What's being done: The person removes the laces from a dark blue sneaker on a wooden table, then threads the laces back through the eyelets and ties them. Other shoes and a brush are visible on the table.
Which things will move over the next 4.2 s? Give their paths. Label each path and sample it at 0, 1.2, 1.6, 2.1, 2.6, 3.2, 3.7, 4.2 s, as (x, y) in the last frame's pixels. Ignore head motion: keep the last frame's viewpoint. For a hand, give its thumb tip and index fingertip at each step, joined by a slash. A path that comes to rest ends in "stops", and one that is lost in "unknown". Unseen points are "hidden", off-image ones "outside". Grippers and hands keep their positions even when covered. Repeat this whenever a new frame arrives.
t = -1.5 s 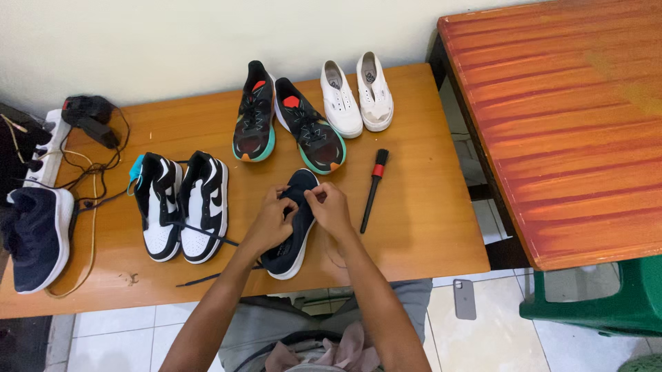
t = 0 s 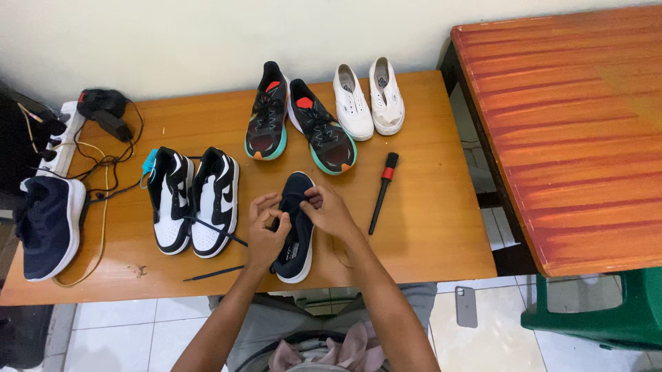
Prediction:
dark blue sneaker with white sole: (295, 229) (291, 232) (296, 212) (287, 190) (287, 189) (288, 189) (288, 190) (293, 205)
dark blue shoelace: (240, 241) (255, 261) (286, 263) stops
left hand: (286, 214)/(282, 218) (278, 177)/(283, 187) (285, 191)/(282, 184) (272, 165)/(266, 146) (274, 164)/(266, 148) (277, 163)/(268, 147) (277, 167)/(272, 149) (272, 171)/(267, 164)
right hand: (301, 204)/(307, 194) (305, 205)/(305, 205) (313, 216)/(309, 196) (299, 205)/(299, 197) (303, 208)/(308, 196) (306, 204)/(313, 201) stops

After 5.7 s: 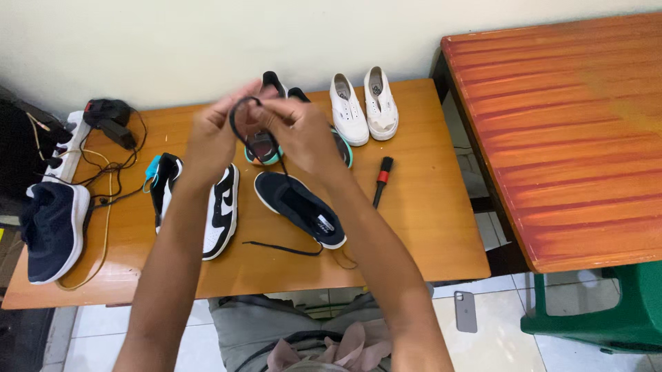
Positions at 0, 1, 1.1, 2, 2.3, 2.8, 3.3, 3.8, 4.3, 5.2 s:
dark blue sneaker with white sole: (300, 210) (318, 206) (319, 206) (305, 200) (294, 211) (301, 209) (295, 211) (281, 213) (285, 221) (292, 206)
dark blue shoelace: (271, 139) (308, 109) (304, 108) (282, 194) (259, 191) (257, 237) (256, 215) (212, 227) (245, 192) (251, 192)
left hand: (254, 110)/(261, 96) (315, 178)/(319, 174) (311, 180)/(311, 169) (254, 201)/(263, 202) (231, 170)/(236, 180) (264, 214)/(257, 202) (251, 222)/(246, 222) (172, 240)/(167, 232) (237, 201)/(236, 193) (233, 170)/(238, 165)
right hand: (259, 118)/(258, 112) outside/(288, 11) (291, 26)/(286, 43) (304, 229)/(309, 232) (269, 257)/(269, 246) (284, 250)/(284, 246) (278, 255)/(280, 250) (294, 236)/(295, 231) (250, 201)/(243, 191) (270, 211)/(270, 205)

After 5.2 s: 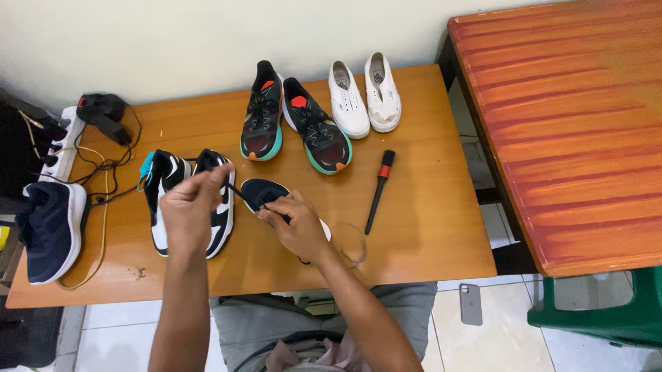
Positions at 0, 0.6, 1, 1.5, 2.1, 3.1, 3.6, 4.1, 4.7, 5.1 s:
dark blue sneaker with white sole: (281, 211) (283, 221) (283, 221) (283, 221) (283, 221) (274, 228) (272, 216) (269, 222) (270, 208) (264, 211)
dark blue shoelace: (241, 195) (192, 176) (254, 186) (225, 177) (166, 138) (277, 208) (286, 260) (272, 285) (229, 268) (205, 228)
left hand: (219, 173)/(225, 168) (120, 146)/(127, 142) (203, 163)/(202, 157) (219, 170)/(217, 158) (110, 110)/(111, 112) (249, 202)/(266, 195) (267, 334)/(265, 331) (253, 367)/(253, 363) (162, 337)/(169, 341) (252, 181)/(250, 174)
right hand: (261, 214)/(261, 208) (307, 212)/(302, 206) (330, 140)/(328, 125) (229, 172)/(221, 156) (255, 199)/(255, 173) (268, 214)/(265, 207) (270, 220)/(266, 213) (261, 193)/(259, 189) (290, 175)/(288, 169) (292, 188)/(295, 181)

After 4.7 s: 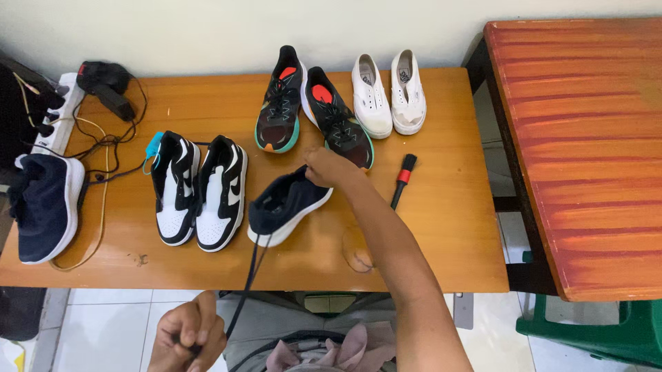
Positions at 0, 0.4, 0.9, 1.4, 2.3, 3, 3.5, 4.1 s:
dark blue sneaker with white sole: (290, 205) (284, 208) (289, 207) (288, 207) (283, 214) (281, 210) (279, 213) (284, 223)
dark blue shoelace: (251, 269) (223, 222) (229, 209) (229, 210) (196, 251) (158, 270) (137, 204) (208, 98)
left hand: (181, 341)/(186, 344) (276, 176)/(275, 169) (277, 179)/(277, 176) (279, 178)/(277, 177) (138, 207)/(138, 207) (22, 303)/(22, 310) outside outside
right hand: (309, 170)/(307, 164) (311, 185)/(315, 177) (308, 179)/(310, 174) (314, 190)/(315, 175) (306, 197)/(305, 177) (316, 216)/(300, 180) (313, 218)/(300, 177) (279, 197)/(285, 165)

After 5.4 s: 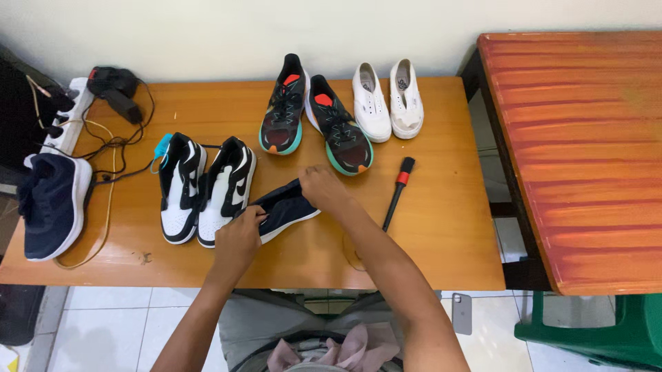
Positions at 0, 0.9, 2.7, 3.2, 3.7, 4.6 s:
dark blue sneaker with white sole: (279, 210) (275, 212) (282, 217) (292, 217) (291, 214) (316, 229)
dark blue shoelace: (233, 214) (143, 269) hidden (259, 80) (280, 100) (301, 111)
left hand: (262, 215)/(258, 214) (19, 285)/(33, 287) unknown
right hand: (309, 186)/(308, 180) (311, 218)/(297, 177) (281, 174)/(292, 181) (232, 52)/(255, 69) (254, 12)/(260, 13) (275, 40)/(282, 45)

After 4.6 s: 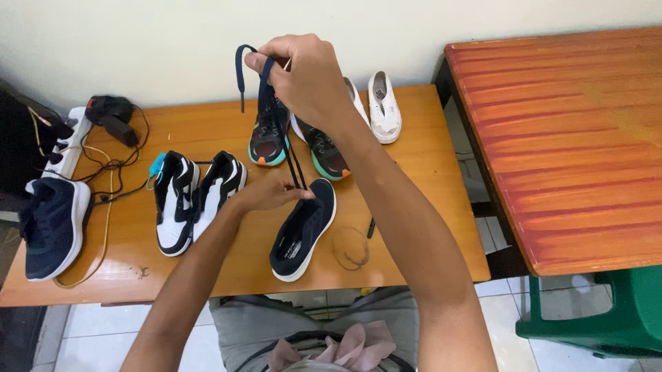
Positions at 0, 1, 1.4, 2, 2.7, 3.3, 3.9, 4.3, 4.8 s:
dark blue shoelace: (277, 119) (275, 111) (239, 102) (236, 101) (228, 104) (233, 99) (232, 100) (252, 108) (335, 197)
left hand: (309, 196)/(312, 195) (244, 11)/(254, 37) outside/(189, 7) (198, 4)/(210, 24) (190, 8)/(204, 30) outside/(176, 18) outside/(163, 5) (285, 191)/(278, 184) (286, 202)/(279, 201)
right hand: (250, 59)/(257, 62) (257, 90)/(251, 88) (279, 143)/(294, 128) (290, 213)/(300, 192) (233, 125)/(229, 129) (201, 44)/(188, 30) (186, 19)/(175, 11) (228, 19)/(219, 15) (324, 155)/(328, 159)

